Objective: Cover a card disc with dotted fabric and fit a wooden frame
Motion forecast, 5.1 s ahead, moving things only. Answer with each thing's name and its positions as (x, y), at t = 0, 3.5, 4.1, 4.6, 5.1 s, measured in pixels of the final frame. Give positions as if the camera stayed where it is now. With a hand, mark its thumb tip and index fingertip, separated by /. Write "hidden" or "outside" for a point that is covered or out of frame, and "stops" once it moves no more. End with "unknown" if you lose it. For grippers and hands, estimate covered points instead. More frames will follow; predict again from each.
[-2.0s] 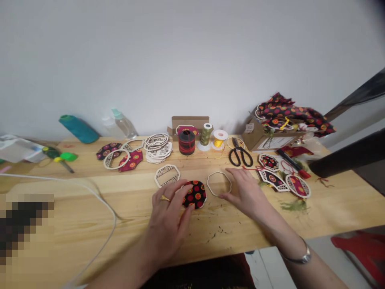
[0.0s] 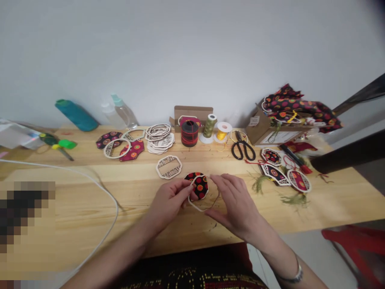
thin wooden outline frame: (204, 193) (176, 161) (173, 159) stops
translucent glue bottle: hidden hidden (216, 159) (213, 163) (209, 165)
left hand: (196, 184)/(198, 188) (170, 166)/(169, 167) (167, 164)/(167, 164) stops

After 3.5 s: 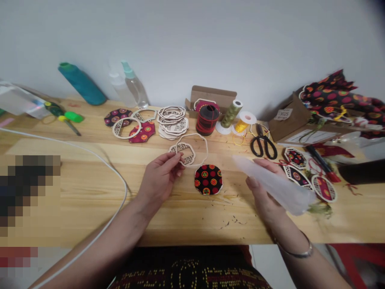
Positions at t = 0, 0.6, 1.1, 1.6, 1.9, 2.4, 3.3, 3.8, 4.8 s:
translucent glue bottle: hidden (240, 153) (234, 158) (229, 158) (231, 158) (231, 157) (225, 165) (228, 165) (234, 160)

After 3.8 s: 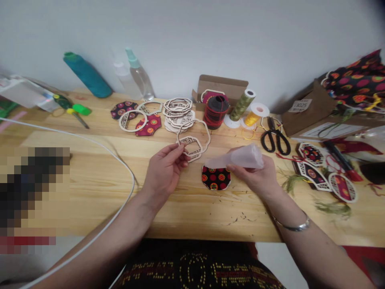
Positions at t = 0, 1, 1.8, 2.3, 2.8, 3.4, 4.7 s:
translucent glue bottle: (238, 159) (244, 154) (257, 143) (265, 156) (252, 159) (257, 159) (268, 176)
right hand: (227, 164)/(231, 162) (232, 160)/(236, 159) (262, 142)/(258, 141) (258, 156)/(258, 157) (241, 162)/(245, 163) (244, 162)/(248, 163) (255, 179)/(261, 183)

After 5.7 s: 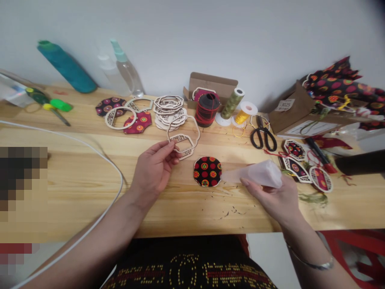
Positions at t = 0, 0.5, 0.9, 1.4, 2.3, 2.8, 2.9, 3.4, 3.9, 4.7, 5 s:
translucent glue bottle: (256, 173) (255, 174) (256, 177) (258, 178) (254, 182) (238, 183) (240, 184) (230, 179) (233, 179) (242, 185) (250, 185)
right hand: (244, 178)/(249, 182) (244, 180)/(251, 184) (244, 182)/(249, 185) (244, 183)/(250, 185) (240, 186)/(246, 187) (226, 188)/(228, 185) (228, 189)/(230, 185) (218, 184)/(221, 180) (220, 184)/(223, 181) (230, 190)/(232, 185) (238, 189)/(241, 190)

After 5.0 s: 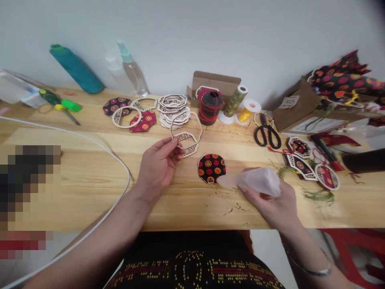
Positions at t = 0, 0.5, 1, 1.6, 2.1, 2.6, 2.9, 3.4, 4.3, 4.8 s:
translucent glue bottle: (254, 181) (238, 176) (243, 181) (260, 179) (261, 167) (263, 174) (244, 157) (230, 153) (241, 152) (227, 167)
right hand: (242, 185)/(245, 185) (226, 182)/(229, 178) (232, 186)/(235, 181) (248, 182)/(253, 186) (248, 170)/(253, 172) (249, 180)/(252, 179) (232, 162)/(235, 162) (220, 157)/(225, 156) (231, 155)/(235, 155) (217, 172)/(220, 171)

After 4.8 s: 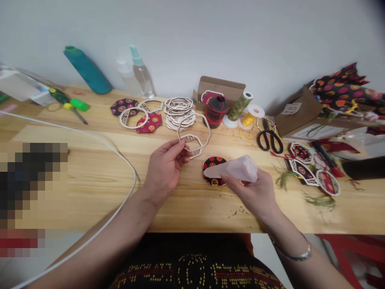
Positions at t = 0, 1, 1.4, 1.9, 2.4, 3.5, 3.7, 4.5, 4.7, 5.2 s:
thin wooden outline frame: (194, 132) (196, 136) (205, 143) (209, 149) (209, 149) (220, 167) (220, 169) (221, 168) (235, 160) (224, 169)
translucent glue bottle: (235, 169) (293, 162) (292, 153) (236, 134) (239, 124) (241, 118) stops
left hand: (188, 141)/(187, 141) (190, 142)/(189, 141) (199, 147)/(195, 146) (201, 150)/(200, 151) (200, 150)/(199, 149) (211, 162)/(209, 158) (211, 162)/(210, 159) (203, 160)/(203, 154) (198, 157)/(199, 150) (202, 161)/(205, 160)
right hand: (224, 174)/(226, 174) (296, 159)/(289, 159) (291, 142)/(286, 134) (254, 135)/(250, 127) (245, 132)/(239, 127) (228, 158)/(225, 158) (229, 157)/(223, 158) (231, 155)/(228, 156) (240, 149)/(237, 149) (232, 154)/(227, 155)

